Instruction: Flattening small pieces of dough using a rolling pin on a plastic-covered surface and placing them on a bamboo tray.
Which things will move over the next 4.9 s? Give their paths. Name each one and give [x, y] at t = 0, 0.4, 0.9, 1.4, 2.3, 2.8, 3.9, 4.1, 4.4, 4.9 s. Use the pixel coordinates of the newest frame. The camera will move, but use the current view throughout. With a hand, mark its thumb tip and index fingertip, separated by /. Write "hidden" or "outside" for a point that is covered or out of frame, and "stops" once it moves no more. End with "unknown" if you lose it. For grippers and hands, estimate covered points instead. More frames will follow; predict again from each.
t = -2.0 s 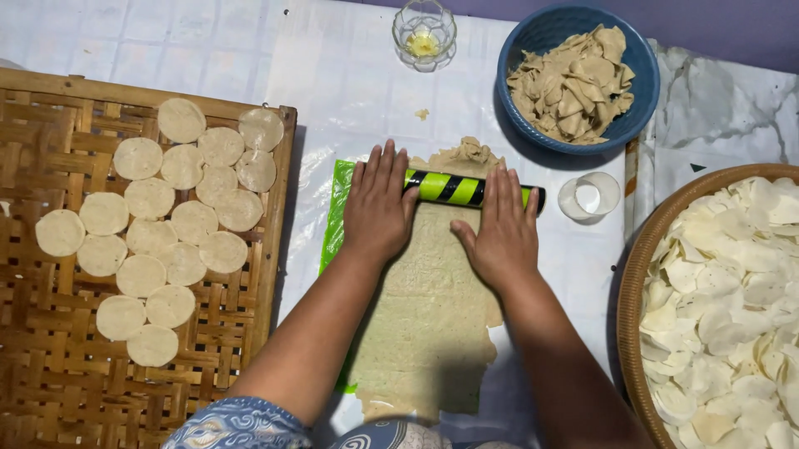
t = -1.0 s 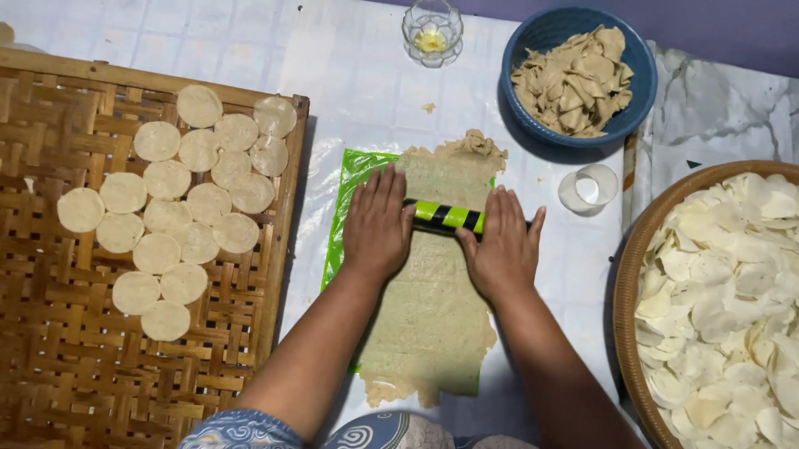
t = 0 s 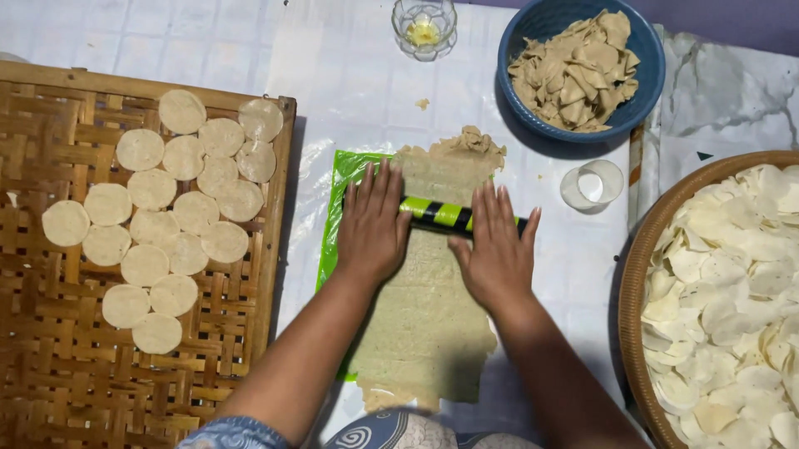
green and black striped rolling pin: [441, 216] [439, 159] [433, 237] [435, 249] [432, 300] [424, 326] [427, 362] [434, 336] [433, 227] [428, 174]
left hand: [410, 211]/[397, 170] [422, 101]/[399, 63] [400, 220]/[390, 202] [408, 199]/[390, 167] [390, 246]/[377, 216] [386, 307]/[377, 276] [392, 369]/[385, 329] [389, 342]/[389, 306] [393, 234]/[391, 200] [406, 127]/[392, 99]
right hand: [451, 232]/[477, 192] [460, 138]/[492, 96] [475, 256]/[468, 222] [466, 204]/[481, 176] [469, 255]/[482, 226] [459, 314]/[476, 278] [467, 367]/[471, 326] [480, 345]/[477, 311] [480, 243]/[481, 219] [448, 158]/[478, 124]

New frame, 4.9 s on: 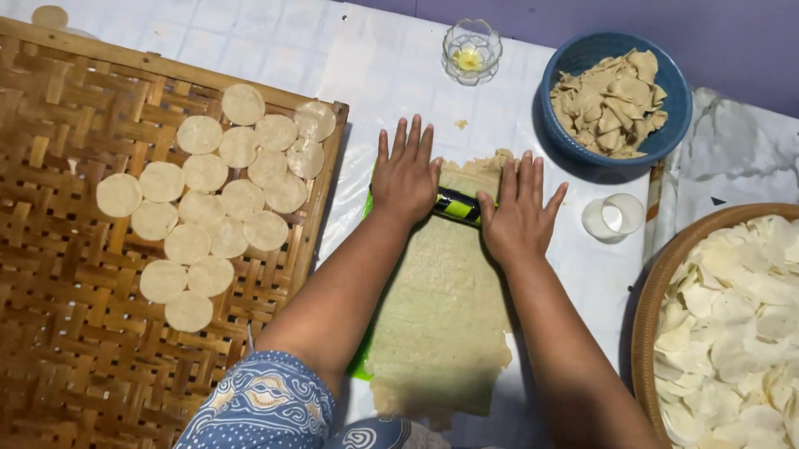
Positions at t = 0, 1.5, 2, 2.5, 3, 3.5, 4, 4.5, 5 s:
green and black striped rolling pin: [458, 207] [464, 294] stops
yellow plastic spatula: hidden [589, 375] [513, 375] [438, 349] [522, 385] [496, 391] [470, 384] [452, 325] [475, 356]
thin strip of dough: [411, 407] [411, 407] [411, 407] [411, 407] [411, 407] [423, 381] [405, 410] [381, 338] [383, 351]
left hand: [441, 159]/[429, 130] [389, 333]/[395, 306] [386, 376]/[393, 359] [383, 373]/[391, 367] [384, 375]/[392, 369] [383, 371]/[390, 363] [359, 364]/[374, 348] [378, 367]/[384, 336] [381, 351]/[385, 336]
right hand: [479, 192]/[511, 163] [575, 383]/[586, 354] [501, 382]/[499, 373] [422, 350]/[425, 356] [504, 375]/[501, 387] [480, 392]/[490, 397] [456, 388]/[465, 391] [436, 335]/[417, 316] [461, 354]/[441, 350]

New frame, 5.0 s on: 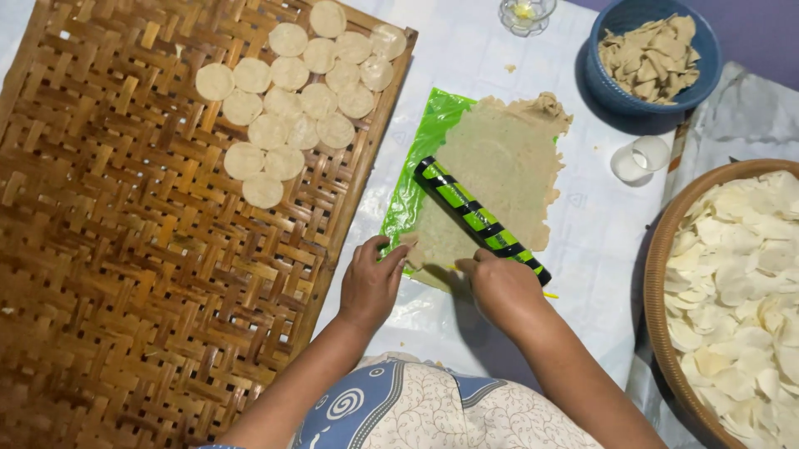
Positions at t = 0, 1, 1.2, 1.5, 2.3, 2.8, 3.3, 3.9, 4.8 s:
yellow plastic spatula: [489, 277] [562, 115] [571, 115] [575, 121] [538, 99] [581, 112] [592, 124] [577, 136] [526, 198]
thin strip of dough: [409, 247] [426, 235] stops
lumpy scrap of dough: [542, 109] [542, 109] [542, 109] [542, 109] [542, 109] [542, 109] [554, 98] [544, 104] [429, 199]
left hand: [401, 265]/[406, 252] [394, 260]/[387, 236] [393, 260]/[386, 236] [393, 259]/[386, 235] [392, 260]/[386, 236] [387, 261]/[382, 239] [364, 269]/[369, 240] [360, 264]/[367, 236] [408, 227]/[419, 199]
right hand: [477, 272]/[458, 269] [558, 114]/[554, 110] [569, 115]/[568, 108] [571, 120]/[571, 117] [532, 100]/[532, 100] [583, 111]/[582, 106] [590, 108]/[591, 121] [582, 111]/[572, 127] [533, 237]/[529, 187]

